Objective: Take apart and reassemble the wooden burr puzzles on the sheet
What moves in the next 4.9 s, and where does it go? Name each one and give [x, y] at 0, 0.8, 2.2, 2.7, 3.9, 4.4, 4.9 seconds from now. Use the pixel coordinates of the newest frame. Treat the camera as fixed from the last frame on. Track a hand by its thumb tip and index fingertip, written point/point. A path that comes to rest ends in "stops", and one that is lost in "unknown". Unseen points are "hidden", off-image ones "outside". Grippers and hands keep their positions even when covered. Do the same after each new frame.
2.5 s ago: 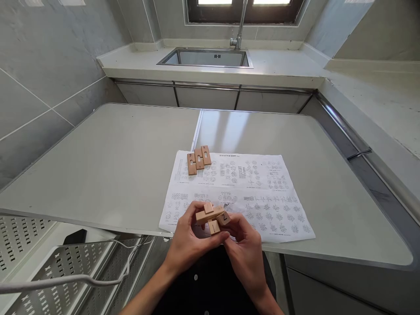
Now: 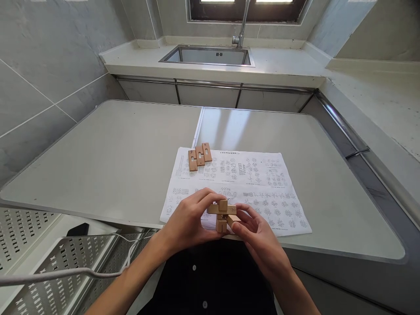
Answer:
wooden block burr puzzle: [224, 216] [225, 220] [261, 163] [274, 154] [273, 149] stops
flat notched wooden plank: [192, 160] [192, 160] [192, 158] [193, 155] [198, 158] [216, 156] [212, 154]
flat notched wooden plank: [200, 156] [200, 156] [199, 158] [197, 154] [203, 154] [223, 150] [219, 147]
flat slotted wooden plank: [207, 152] [207, 152] [207, 152] [205, 152] [211, 158] [229, 157] [228, 158]
left hand: [229, 230]/[227, 205] [227, 229]/[232, 208] [211, 177]/[204, 151] [208, 167]/[202, 142] [214, 170]/[211, 148] [229, 172]/[232, 147] [214, 169]/[217, 147]
right hand: [232, 222]/[232, 210] [233, 220]/[233, 208] [268, 161]/[267, 174] [279, 152]/[280, 163] [226, 157]/[224, 155] [229, 155]/[229, 149] [223, 170]/[224, 148]

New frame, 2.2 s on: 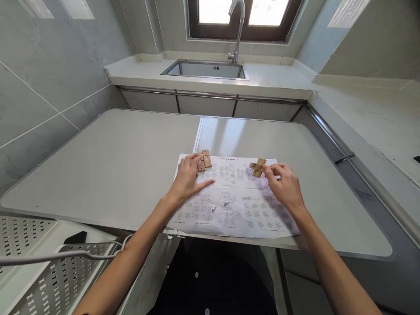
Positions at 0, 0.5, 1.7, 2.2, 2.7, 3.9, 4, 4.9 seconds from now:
wooden block burr puzzle: [259, 167] [270, 159] [270, 156] stops
flat notched wooden plank: [195, 163] [196, 161] [200, 165] [216, 163] [213, 161] [208, 154] [209, 154] [222, 153]
flat notched wooden plank: [201, 163] [199, 159] [205, 160] [223, 157] [220, 155] [219, 150] stops
flat slotted wooden plank: [207, 158] [206, 157] [212, 162] [230, 160] [228, 161] [234, 150] [235, 150] [232, 153]
left hand: [213, 181]/[206, 156] [210, 171]/[203, 148] [215, 174]/[211, 154] [229, 176]/[231, 153] [215, 173]/[217, 152] [209, 157]/[205, 159] [209, 155]/[206, 159] [221, 153]/[220, 166]
right hand: [265, 165]/[265, 178] [275, 157]/[276, 167] [226, 162]/[224, 161] [229, 161]/[228, 154] [224, 175]/[224, 154] [245, 147]/[233, 150] [246, 146]/[233, 150] [237, 157]/[226, 152]

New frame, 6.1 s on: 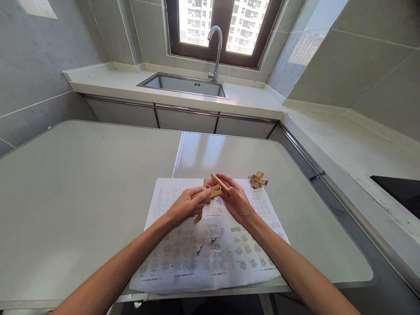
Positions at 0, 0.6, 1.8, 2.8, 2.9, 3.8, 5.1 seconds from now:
flat notched wooden plank: [213, 192] [213, 190] [212, 194] [211, 194] [211, 195] [211, 197] [202, 174]
flat notched wooden plank: [207, 185] [207, 185] [207, 185] [207, 185] [207, 185] hidden [206, 195]
flat slotted wooden plank: [220, 184] [220, 183] [217, 187] [211, 193] [210, 194] [204, 197] [199, 180]
left hand: [211, 190]/[211, 201] [208, 187]/[203, 198] [208, 188]/[207, 198] [206, 187]/[211, 195] [206, 187]/[209, 194] [201, 185]/[204, 194] [199, 182]/[206, 184]
right hand: [230, 189]/[218, 177] [228, 187]/[218, 176] [223, 193]/[219, 179] [216, 205]/[212, 184] [213, 209]/[212, 183] [204, 217]/[208, 185] [203, 205]/[207, 185]

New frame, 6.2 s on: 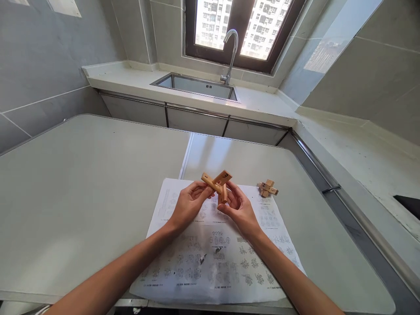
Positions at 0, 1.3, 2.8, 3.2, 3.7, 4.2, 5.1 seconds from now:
flat notched wooden plank: [220, 180] [241, 185] [251, 176] stops
flat notched wooden plank: [222, 194] [244, 190] [247, 182] stops
flat slotted wooden plank: [212, 184] [239, 184] [246, 180] stops
left hand: [215, 189]/[214, 189] [214, 196]/[216, 194] [213, 199]/[216, 199] [212, 199]/[216, 200] [214, 202]/[218, 203] stops
right hand: [217, 204]/[221, 180] [229, 192]/[249, 174] [245, 185]/[253, 171] [229, 200]/[224, 201] [222, 205]/[216, 206] stops

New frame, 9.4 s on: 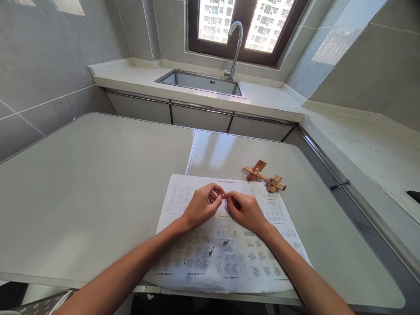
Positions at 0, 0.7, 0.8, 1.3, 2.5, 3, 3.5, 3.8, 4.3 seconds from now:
right hand: [229, 200]/[223, 201] [229, 200]/[223, 201] [229, 200]/[223, 201] [229, 200]/[223, 201] [275, 175]/[276, 169] [277, 176]/[278, 170] unknown

